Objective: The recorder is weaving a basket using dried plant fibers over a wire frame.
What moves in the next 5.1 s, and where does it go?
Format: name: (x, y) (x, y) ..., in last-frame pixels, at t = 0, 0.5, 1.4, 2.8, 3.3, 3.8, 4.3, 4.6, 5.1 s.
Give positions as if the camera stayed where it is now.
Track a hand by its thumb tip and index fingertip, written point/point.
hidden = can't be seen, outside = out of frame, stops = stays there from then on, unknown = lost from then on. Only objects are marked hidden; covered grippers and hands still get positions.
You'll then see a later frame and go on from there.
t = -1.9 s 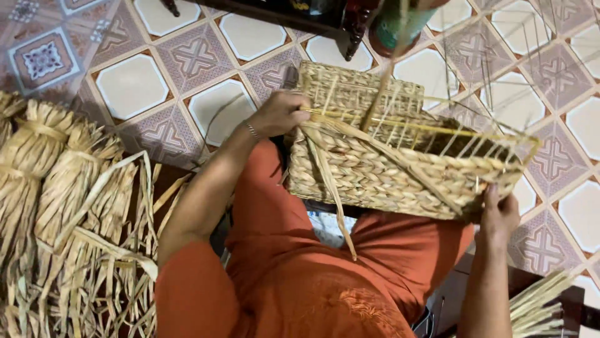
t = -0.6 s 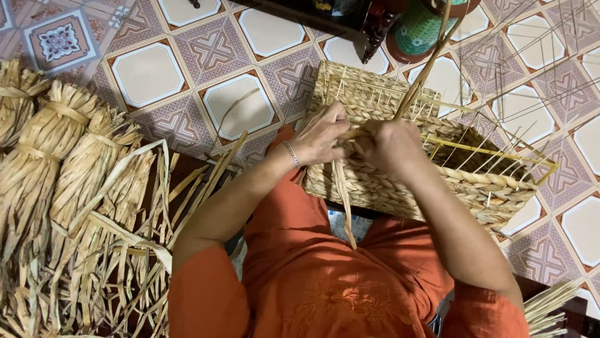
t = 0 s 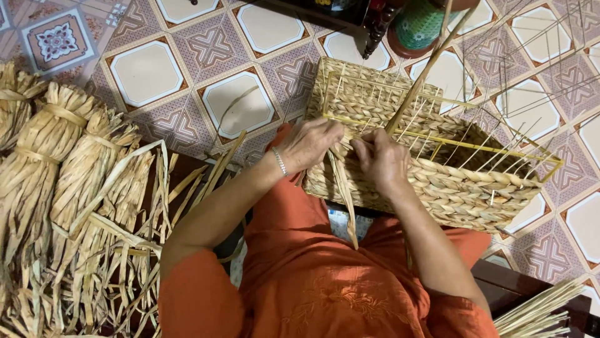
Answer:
short dried fiber strand: (345, 195) (354, 206) (392, 189) (449, 207) (457, 196) (444, 194) (460, 208) hidden hidden
tapered dried fiber strand: hidden hidden hidden hidden (373, 208) (380, 205) (389, 212) (395, 162) (402, 223)
long brownish dried fiber strand: (422, 77) (415, 82) (422, 76) (411, 88) (414, 84) (413, 84) (407, 82) (413, 97) (489, 169)
left hand: (328, 137)/(336, 130) (339, 122)/(359, 113) (340, 149)/(362, 128) (356, 133)/(373, 125) (371, 161)/(371, 144) (358, 142)/(355, 145) (361, 133)/(371, 118) (368, 144)/(383, 133) (373, 172)/(390, 140)
right hand: (356, 138)/(367, 140) (346, 171)/(367, 157) (372, 131)/(375, 134) (387, 166)/(392, 158) (399, 140)/(404, 143) (379, 151)/(397, 149) (382, 185)/(395, 172) (411, 171)/(414, 171) (406, 151)/(419, 148)

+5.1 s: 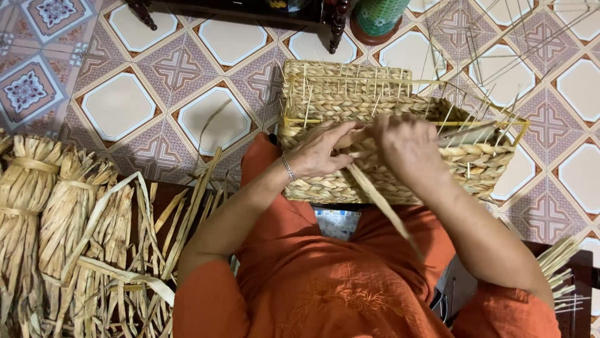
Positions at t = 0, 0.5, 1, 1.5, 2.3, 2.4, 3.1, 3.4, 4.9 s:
tapered dried fiber strand: (382, 205) (393, 195) (399, 222) (401, 211) (387, 194) (388, 193) (380, 192) (371, 200) (377, 169)
long brownish dried fiber strand: (455, 137) (369, 136) (363, 138) (365, 140) (456, 118) (369, 107) (360, 80) (351, 86) (335, 93)
left hand: (346, 160)/(358, 125) (346, 141)/(344, 137) (338, 137)/(337, 138) (346, 131)/(347, 123) (346, 132)/(344, 127) (340, 129)/(339, 129) (342, 129)/(338, 129) (338, 124)/(335, 121) (352, 146)/(353, 145)
right hand: (373, 134)/(385, 128) (378, 135)/(390, 142) (363, 140)/(383, 144) (370, 153)/(382, 142) (371, 112)/(373, 105) (372, 92)/(375, 92) (365, 155)/(373, 136) (368, 156)/(372, 156) (373, 135)/(393, 134)

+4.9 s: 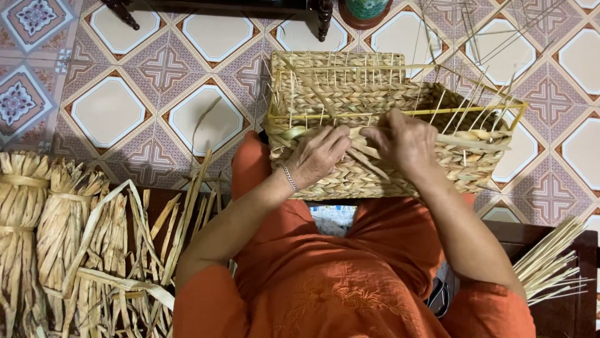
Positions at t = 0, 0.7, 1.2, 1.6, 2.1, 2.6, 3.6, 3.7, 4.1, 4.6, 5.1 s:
tapered dried fiber strand: (370, 164) (365, 156) (376, 149) (376, 142) (381, 137) (371, 141) (384, 157) (385, 159) (392, 166) (390, 160) (392, 145)
long brownish dried fiber strand: (314, 92) (319, 89) (319, 78) (321, 93) stops
left hand: (344, 142)/(345, 141) (347, 128)/(354, 118) (364, 132)/(361, 140) (347, 151)/(367, 131) (367, 141)/(366, 131) (356, 134)/(351, 138) (362, 160)/(375, 142) (369, 164)/(373, 148) (369, 146)/(367, 144) (366, 121)/(385, 108) (371, 155)/(383, 138)
right hand: (365, 129)/(386, 127) (373, 160)/(378, 148) (386, 158)/(385, 150) (390, 144)/(393, 141) (395, 139)/(399, 135) (372, 145)/(391, 153) (386, 146)/(395, 145) (388, 142)/(397, 141) (388, 133)/(406, 136) (404, 149)/(412, 137) (401, 153)/(400, 145)

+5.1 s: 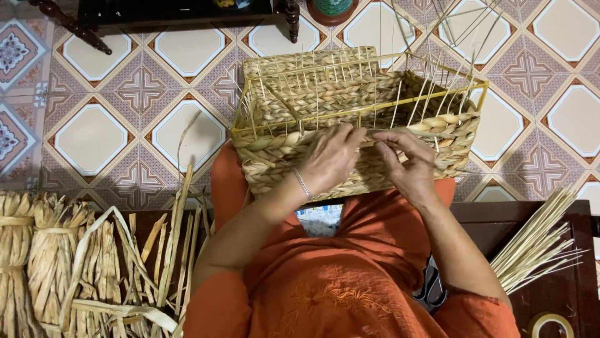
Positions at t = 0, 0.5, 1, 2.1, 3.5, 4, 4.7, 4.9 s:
woven basket on yellow wire frame: (356, 131) (354, 131) (355, 130) (356, 131) (331, 138) (327, 141) (339, 130) (339, 130)
tapered dried fiber strand: (368, 139) (349, 114) (350, 112) hidden hidden hidden hidden hidden
long brownish dried fiber strand: (284, 103) (284, 103) (284, 103) (284, 103) (284, 103) (262, 97) hidden hidden
left hand: (350, 151)/(359, 132) (346, 126)/(341, 116) (339, 141)/(346, 116) (238, 131)/(232, 123) (230, 101)/(218, 116) (253, 95)/(249, 81) (307, 121)/(300, 121) (317, 125)/(313, 111)
right hand: (376, 145)/(375, 138) (361, 147)/(359, 147) (370, 117)/(363, 117) (375, 116)/(372, 106) (363, 112)/(364, 112) (352, 120)/(350, 113) (376, 116)/(373, 117) (367, 119)/(368, 115)

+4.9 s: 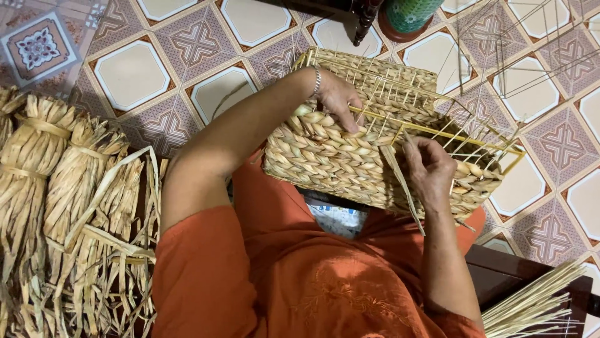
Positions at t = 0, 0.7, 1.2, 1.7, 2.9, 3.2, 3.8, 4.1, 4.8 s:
long golden dried fiber strand: hidden hidden hidden hidden (205, 197) (223, 210) (406, 231) (490, 167) (463, 219)
long thin dried fiber strand: hidden hidden hidden hidden (207, 231) (204, 246) (286, 234) (301, 228) (301, 228)
left hand: (357, 135)/(354, 119) (326, 116)/(330, 95) (314, 115)/(323, 95) (223, 120)/(223, 113) (216, 198)/(206, 195) (228, 211)/(222, 204) (315, 208)/(317, 198) (362, 154)/(386, 148) (380, 160)/(381, 154)
right hand: (409, 144)/(410, 140) (410, 151)/(416, 139) (423, 152)/(427, 151) (416, 151)/(419, 152) (488, 184)/(518, 184) (405, 215)/(402, 213) (489, 204)/(461, 199) (526, 181)/(531, 169) (396, 151)/(408, 153)

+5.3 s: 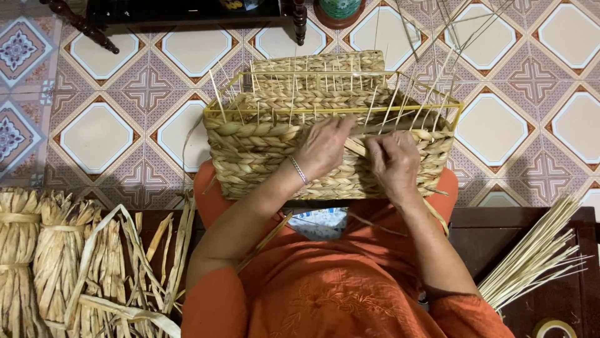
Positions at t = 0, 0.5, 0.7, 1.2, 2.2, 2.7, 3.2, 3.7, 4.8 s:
long golden dried fiber strand: (433, 211) (379, 218) (378, 220) (383, 214) (380, 199) (372, 194) stops
long thin dried fiber strand: (267, 238) (267, 238) (267, 238) (267, 238) (267, 238) (265, 230) (277, 229) (338, 174) (429, 159)
left hand: (332, 134)/(349, 116) (344, 135)/(348, 127) (338, 138)/(342, 133) (341, 132)/(347, 126) (347, 117)/(349, 107) (295, 240)/(279, 217) (279, 233)/(269, 233) (329, 184)/(327, 183) (332, 144)/(328, 147)
right hand: (369, 141)/(375, 143) (360, 134)/(363, 134) (360, 126)/(359, 128) (348, 136)/(351, 137) (375, 136)/(388, 137) (354, 145)/(355, 128) (366, 147)/(372, 134) (342, 177)/(337, 161) (350, 136)/(360, 134)

